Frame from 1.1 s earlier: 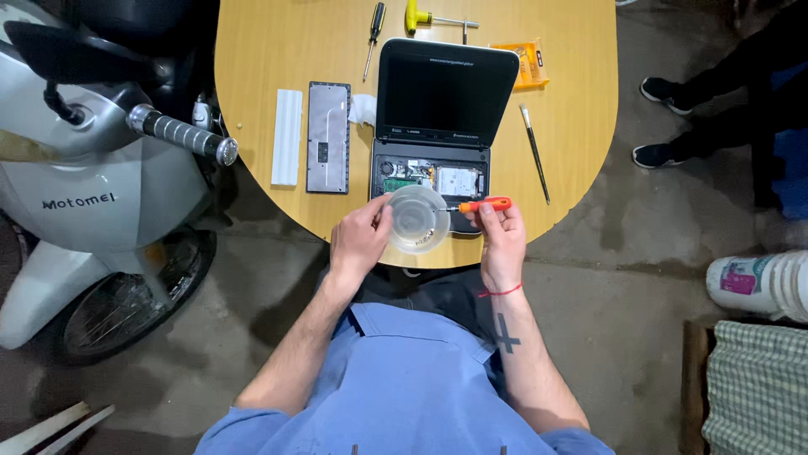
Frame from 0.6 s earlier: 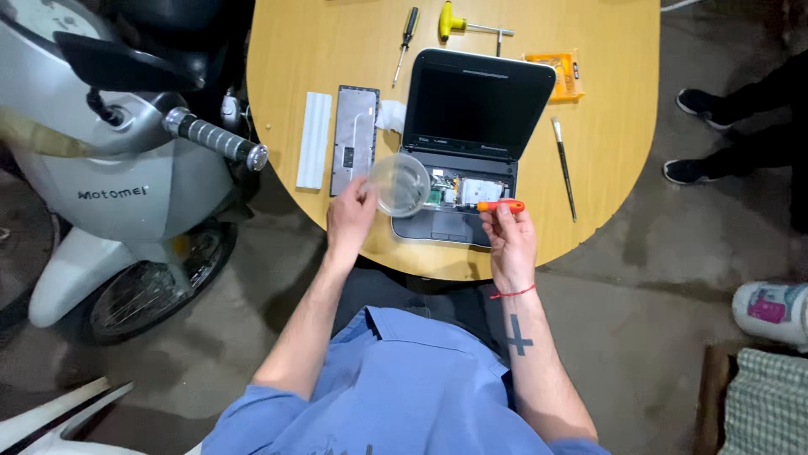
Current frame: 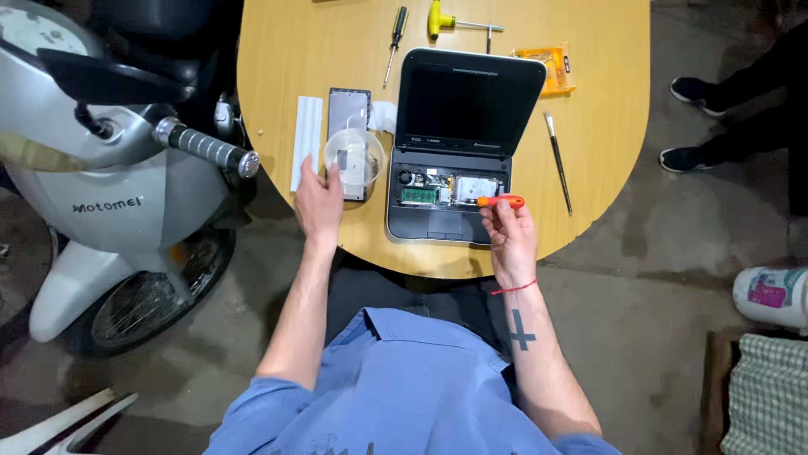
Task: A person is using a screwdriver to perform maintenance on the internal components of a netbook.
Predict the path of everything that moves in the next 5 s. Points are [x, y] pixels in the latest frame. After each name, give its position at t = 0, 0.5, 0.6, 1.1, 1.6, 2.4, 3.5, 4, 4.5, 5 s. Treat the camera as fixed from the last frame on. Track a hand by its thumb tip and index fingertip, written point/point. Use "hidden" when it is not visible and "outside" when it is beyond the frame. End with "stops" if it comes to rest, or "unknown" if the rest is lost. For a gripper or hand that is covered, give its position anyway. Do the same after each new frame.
orange-handled screwdriver: [494, 201] [502, 203] [504, 204] [504, 208] [511, 214] [507, 228] [518, 205] [526, 196] stops
left hand: [335, 167]/[314, 159] [452, 208]/[462, 198] [455, 206]/[465, 200] [461, 206]/[463, 199] [462, 210]/[465, 204] [460, 213]/[464, 213] [406, 173]/[407, 173] [369, 169]/[368, 166] [367, 160]/[375, 158] [408, 94]/[407, 45]
right hand: [503, 201]/[501, 197] [511, 204]/[510, 197] [513, 205]/[513, 199] [509, 208]/[512, 202] [511, 217]/[527, 205] [497, 230]/[515, 221] [513, 211]/[529, 209] [524, 202]/[531, 188] [521, 204]/[528, 195] [522, 205]/[526, 197]

